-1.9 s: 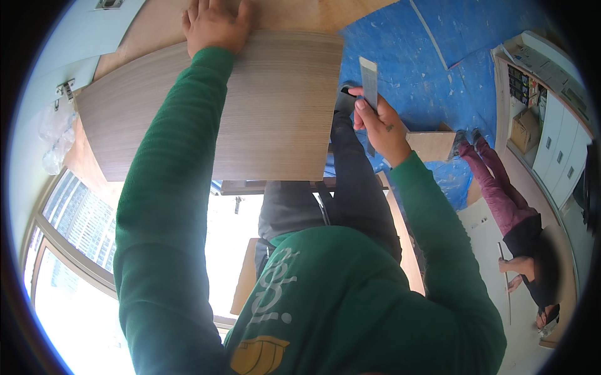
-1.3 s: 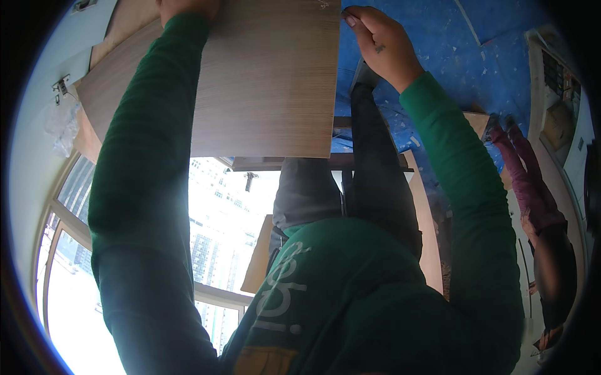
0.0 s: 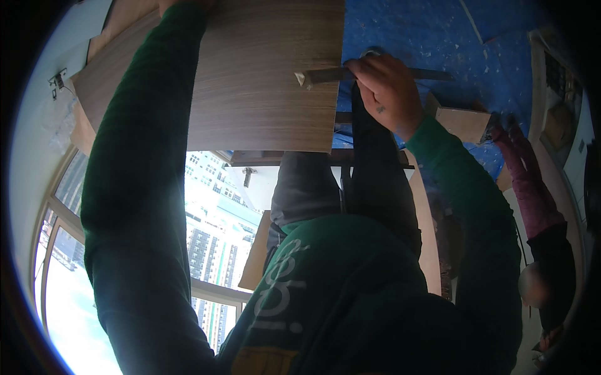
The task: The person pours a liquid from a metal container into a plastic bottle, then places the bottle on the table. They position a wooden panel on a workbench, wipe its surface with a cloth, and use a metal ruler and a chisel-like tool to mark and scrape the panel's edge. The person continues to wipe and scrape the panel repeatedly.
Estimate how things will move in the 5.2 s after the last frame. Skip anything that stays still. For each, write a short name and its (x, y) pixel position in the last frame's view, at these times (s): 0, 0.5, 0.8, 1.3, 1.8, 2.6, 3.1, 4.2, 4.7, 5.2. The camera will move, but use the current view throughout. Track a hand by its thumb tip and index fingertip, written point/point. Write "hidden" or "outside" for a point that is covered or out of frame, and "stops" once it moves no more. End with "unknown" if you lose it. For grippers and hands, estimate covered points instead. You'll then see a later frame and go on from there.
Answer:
steel ruler with taped tip: (373, 73) (378, 17) (366, 121) (374, 44) (385, 36) (380, 67) (369, 125) (374, 64) (372, 148) (378, 124)
right hand: (359, 79)/(350, 67) (361, 18)/(354, 15) (351, 110)/(344, 103) (357, 49)/(348, 40) (373, 42)/(367, 29) (369, 80)/(362, 63) (356, 126)/(353, 118) (363, 74)/(352, 62) (351, 153)/(354, 141) (360, 127)/(359, 113)

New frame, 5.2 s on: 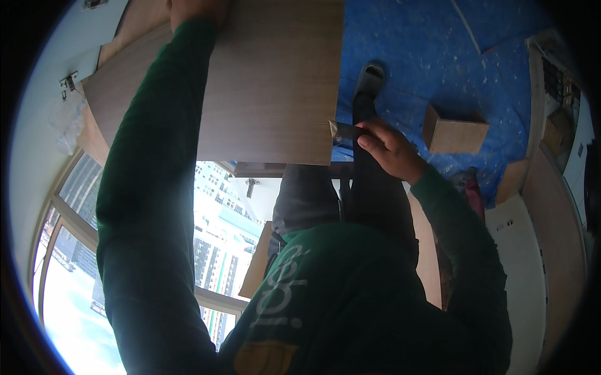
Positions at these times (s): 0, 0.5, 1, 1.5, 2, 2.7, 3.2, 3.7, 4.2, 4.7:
steel ruler with taped tip: (374, 138) (359, 139) (382, 13) (384, 17) (370, 72) (372, 65) (377, 45) (376, 9) (379, 21) (381, 40)
right hand: (357, 141)/(356, 127) (332, 145)/(354, 140) (344, 17)/(375, 31) (344, 24)/(379, 34) (336, 85)/(370, 81) (337, 70)/(369, 66) (339, 54)/(364, 56) outside/(349, 3) outside/(352, 3) (382, 12)/(366, 24)

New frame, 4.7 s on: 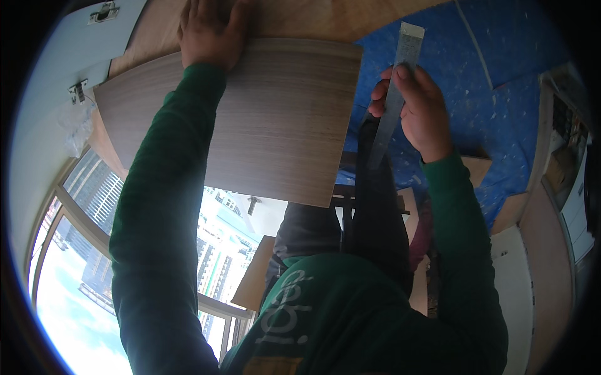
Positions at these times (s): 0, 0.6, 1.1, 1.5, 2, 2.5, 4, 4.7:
steel ruler with taped tip: (394, 96) (379, 102) (382, 105) (398, 63) (398, 62) (394, 72) (373, 96) (377, 87)
right hand: (400, 67)/(382, 76) (362, 85)/(363, 88) (365, 98)/(363, 94) (383, 65)/(382, 57) (382, 66)/(379, 55) (379, 70)/(372, 56) (340, 107)/(356, 104) (342, 93)/(348, 91)

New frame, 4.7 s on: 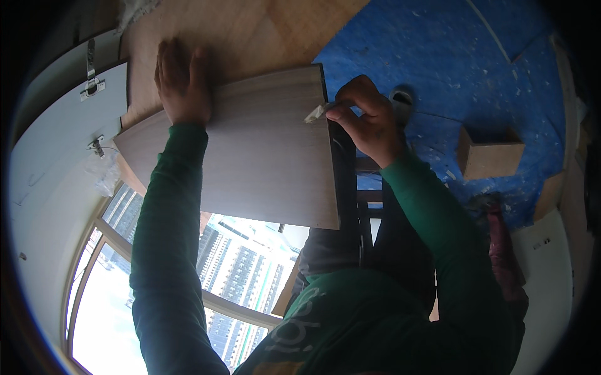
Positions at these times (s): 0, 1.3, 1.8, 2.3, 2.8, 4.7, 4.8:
steel ruler with taped tip: (359, 99) (372, 70) (422, 90) (390, 135) (395, 103) (407, 88) (434, 93)
right hand: (321, 116)/(329, 112) (322, 54)/(331, 62) (402, 70)/(395, 97) (335, 146)/(370, 149) (335, 105)/(372, 113) (365, 69)/(376, 76) (397, 95)/(411, 92)

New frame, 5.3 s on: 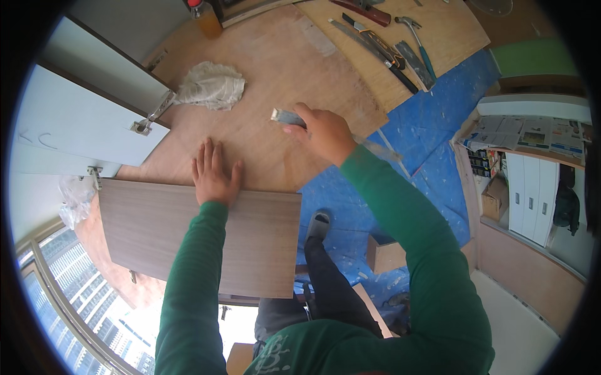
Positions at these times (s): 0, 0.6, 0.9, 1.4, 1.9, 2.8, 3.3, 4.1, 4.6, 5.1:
steel ruler with taped tip: (333, 132) (299, 109) (306, 105) (310, 105) (310, 104) (350, 125) stops
long metal file with black handle: (377, 53) (377, 53) (377, 53) (377, 53) (377, 53) (377, 53) (378, 54) (340, 159) (318, 181) (337, 187)
right hand: (288, 130)/(300, 118) (248, 119)/(246, 100) (266, 112)/(254, 98) (265, 113)/(258, 98) (283, 102)/(287, 100) (317, 211)/(330, 214) (391, 69)/(394, 61) (329, 187)/(334, 188) (298, 211)/(311, 202) (331, 208)/(332, 211)

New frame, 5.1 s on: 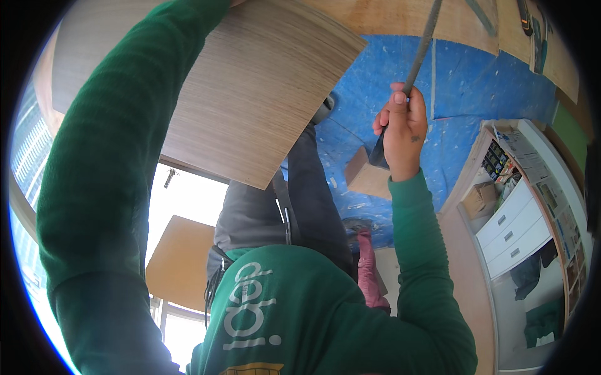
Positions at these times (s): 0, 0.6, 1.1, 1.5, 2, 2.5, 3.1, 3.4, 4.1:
long metal file with black handle: (415, 70) (397, 52) (428, 55) (388, 95) (394, 74) (366, 101) (360, 107) (352, 115) (360, 107)
right hand: (392, 90)/(385, 95) (363, 43)/(364, 46) (388, 48)/(386, 58) (377, 109)/(375, 88) (382, 84)/(385, 69) (360, 117)/(365, 87) (351, 124)/(358, 96) (345, 135)/(350, 106) (347, 124)/(356, 95)

